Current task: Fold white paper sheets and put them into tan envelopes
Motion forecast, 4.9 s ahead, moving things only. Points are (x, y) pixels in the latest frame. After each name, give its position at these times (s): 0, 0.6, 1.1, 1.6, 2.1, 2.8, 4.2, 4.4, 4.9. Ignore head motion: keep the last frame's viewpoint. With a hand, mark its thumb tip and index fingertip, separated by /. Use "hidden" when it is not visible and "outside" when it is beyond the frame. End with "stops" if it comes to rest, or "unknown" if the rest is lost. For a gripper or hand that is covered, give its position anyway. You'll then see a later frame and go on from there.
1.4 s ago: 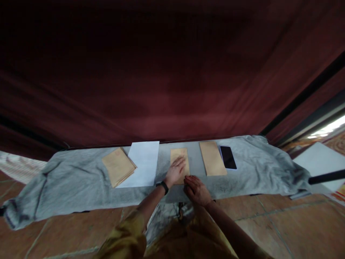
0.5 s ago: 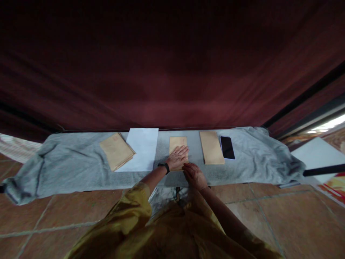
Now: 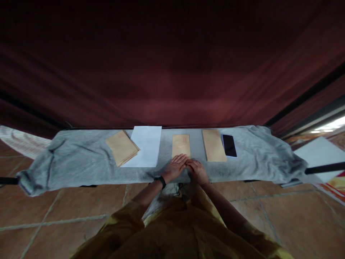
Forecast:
left hand: (185, 166)/(188, 159) (177, 166)/(183, 160) (190, 161)/(191, 154) (193, 147)/(194, 139) (184, 166)/(187, 157) (177, 161)/(175, 157) (181, 163)/(182, 155) (189, 157)/(188, 148) (191, 147)/(193, 139)
right hand: (188, 167)/(185, 164) (181, 176)/(178, 167) (186, 177)/(183, 169) (185, 176)/(184, 166) (186, 176)/(185, 167) (185, 174)/(184, 166) (187, 176)/(185, 166) stops

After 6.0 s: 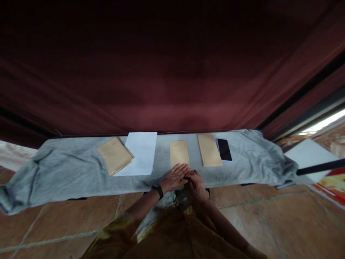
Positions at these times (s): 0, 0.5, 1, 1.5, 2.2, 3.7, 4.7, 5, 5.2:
left hand: (187, 183)/(190, 170) (186, 189)/(187, 177) (186, 188)/(189, 176) (186, 188)/(187, 177) (186, 170)/(186, 160) (176, 169)/(175, 167) (184, 168)/(184, 160) (186, 156)/(185, 147) (188, 154)/(186, 145)
right hand: (190, 181)/(185, 178) (181, 165)/(179, 158) (179, 153)/(182, 146) (183, 163)/(185, 155) (185, 184)/(184, 173) (190, 176)/(189, 167) (184, 181)/(184, 171) stops

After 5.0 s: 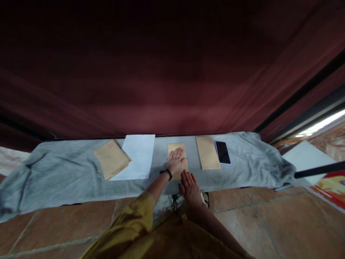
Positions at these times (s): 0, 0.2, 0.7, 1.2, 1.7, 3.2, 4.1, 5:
tan envelope: (177, 160) (178, 161) (178, 160) (177, 162) (177, 161) (169, 154) (175, 159) (176, 161)
left hand: (184, 159)/(183, 150) (186, 157)/(184, 148) (184, 170)/(188, 161) (185, 195)/(187, 179) (183, 195)/(186, 184) (167, 164)/(165, 166) (185, 184)/(184, 171) (186, 156)/(184, 148)
right hand: (182, 185)/(181, 174) (182, 185)/(181, 174) (183, 185)/(181, 175) (189, 185)/(185, 185) (184, 177)/(181, 170) (187, 166)/(185, 165) (188, 181)/(184, 171) (183, 188)/(180, 177)

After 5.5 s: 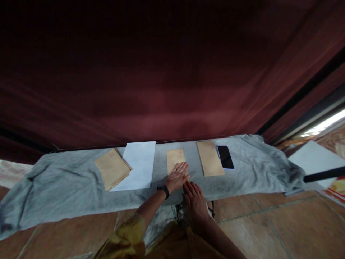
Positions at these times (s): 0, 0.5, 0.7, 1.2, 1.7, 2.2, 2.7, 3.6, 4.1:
tan envelope: (177, 167) (177, 166) (177, 167) (176, 167) (177, 167) (177, 167) (177, 168) (198, 162) (209, 159)
left hand: (189, 177)/(189, 167) (182, 201)/(184, 187) (183, 200)/(184, 187) (183, 199)/(185, 187) (179, 196)/(184, 185) (185, 167)/(186, 159) (173, 180)/(171, 174) (182, 185)/(182, 178) (178, 190)/(180, 184)
right hand: (187, 196)/(183, 186) (187, 191)/(182, 183) (180, 178)/(177, 171) (180, 167)/(178, 160) (185, 199)/(183, 187) (183, 198)/(179, 187) (183, 197)/(179, 187) unknown

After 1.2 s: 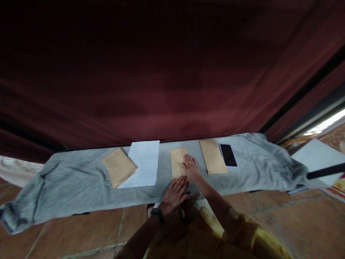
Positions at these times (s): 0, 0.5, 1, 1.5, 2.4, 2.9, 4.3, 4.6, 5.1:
tan envelope: (180, 165) (181, 164) (181, 165) (181, 165) (201, 160) (212, 156) stops
left hand: (187, 195)/(189, 184) (183, 192)/(188, 182) (189, 165)/(189, 157) (178, 177)/(175, 171) (187, 181)/(186, 175) (182, 187)/(185, 181) (182, 195)/(188, 190) (162, 183)/(161, 174) (155, 182)/(154, 179)
right hand: (183, 165)/(181, 158) (190, 195)/(187, 184) (187, 194)/(184, 184) (187, 194)/(184, 184) unknown

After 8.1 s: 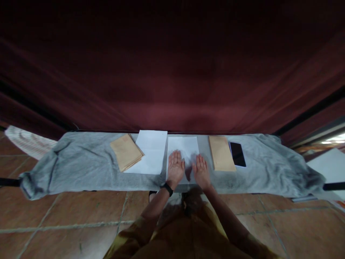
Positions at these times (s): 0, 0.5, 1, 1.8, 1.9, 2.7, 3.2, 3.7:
left hand: (182, 162)/(179, 153) (181, 149)/(180, 142) (178, 146)/(175, 140) (179, 147)/(174, 141) (179, 152)/(176, 144) (176, 178)/(173, 167) (188, 194)/(188, 179) (184, 197)/(184, 182)
right hand: (194, 165)/(196, 157) (184, 148)/(184, 142) (189, 145)/(191, 139) (192, 143)/(197, 138) (193, 145)/(198, 139) (196, 174)/(201, 164) (189, 186)/(188, 175) (197, 189)/(199, 176)

